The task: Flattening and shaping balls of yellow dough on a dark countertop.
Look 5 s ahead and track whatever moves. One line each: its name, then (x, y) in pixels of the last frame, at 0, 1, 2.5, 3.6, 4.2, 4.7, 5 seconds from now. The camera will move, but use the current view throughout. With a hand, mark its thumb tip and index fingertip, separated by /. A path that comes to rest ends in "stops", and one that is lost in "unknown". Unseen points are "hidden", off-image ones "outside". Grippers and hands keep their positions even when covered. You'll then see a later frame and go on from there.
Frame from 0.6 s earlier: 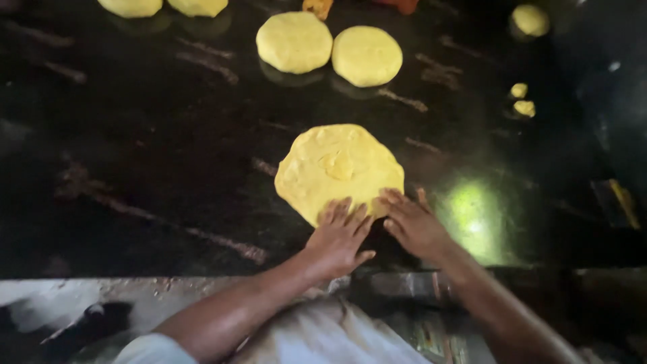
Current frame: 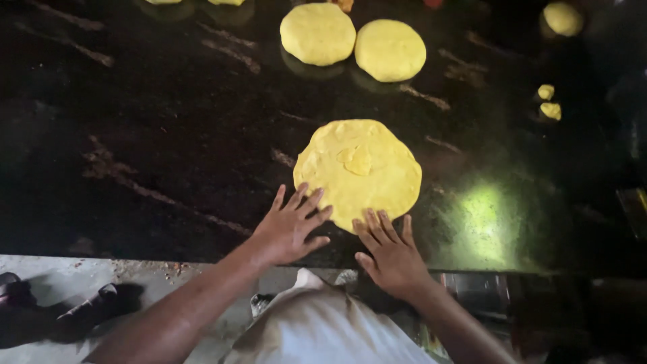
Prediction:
large flattened yellow dough disc: (358, 175) (364, 176) (355, 188) (363, 172) (370, 174) (367, 175) (366, 178)
left hand: (327, 238)/(334, 206) (286, 169)/(284, 152) (345, 163)/(343, 138) (375, 260)/(378, 219) (362, 227)/(363, 204) (295, 180)/(289, 149) (299, 181)/(293, 154)
right hand: (358, 254)/(359, 218) (300, 179)/(309, 153) (371, 163)/(375, 136) (393, 242)/(390, 211) (370, 237)/(372, 213) (319, 188)/(324, 166) (316, 162)/(321, 155)

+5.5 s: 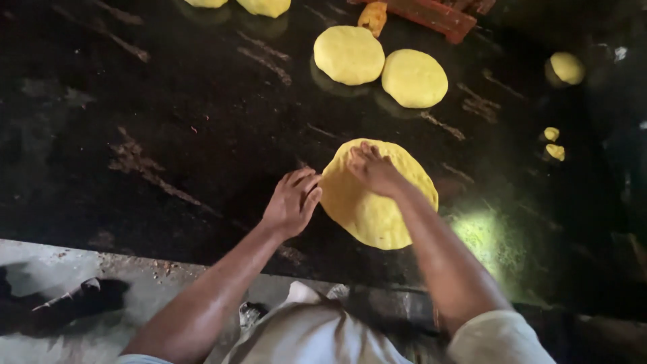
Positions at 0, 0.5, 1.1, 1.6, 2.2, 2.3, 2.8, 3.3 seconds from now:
large flattened yellow dough disc: (379, 193) (381, 197) (379, 193) (391, 193) (394, 188) (392, 192) (394, 187) (411, 182)
left hand: (318, 188)/(318, 173) (325, 196)/(322, 179) (328, 203)/(317, 175) (353, 219)/(335, 182) (402, 211)/(385, 179) (406, 202)/(385, 175) (401, 205)/(383, 174) (349, 198)/(336, 171)
right hand: (356, 170)/(357, 145) (362, 156)/(364, 146) (344, 160)/(341, 147) (451, 193)/(445, 187) (456, 218)/(446, 214) (451, 219)/(441, 215) (456, 211)/(443, 209) (467, 177)/(452, 175)

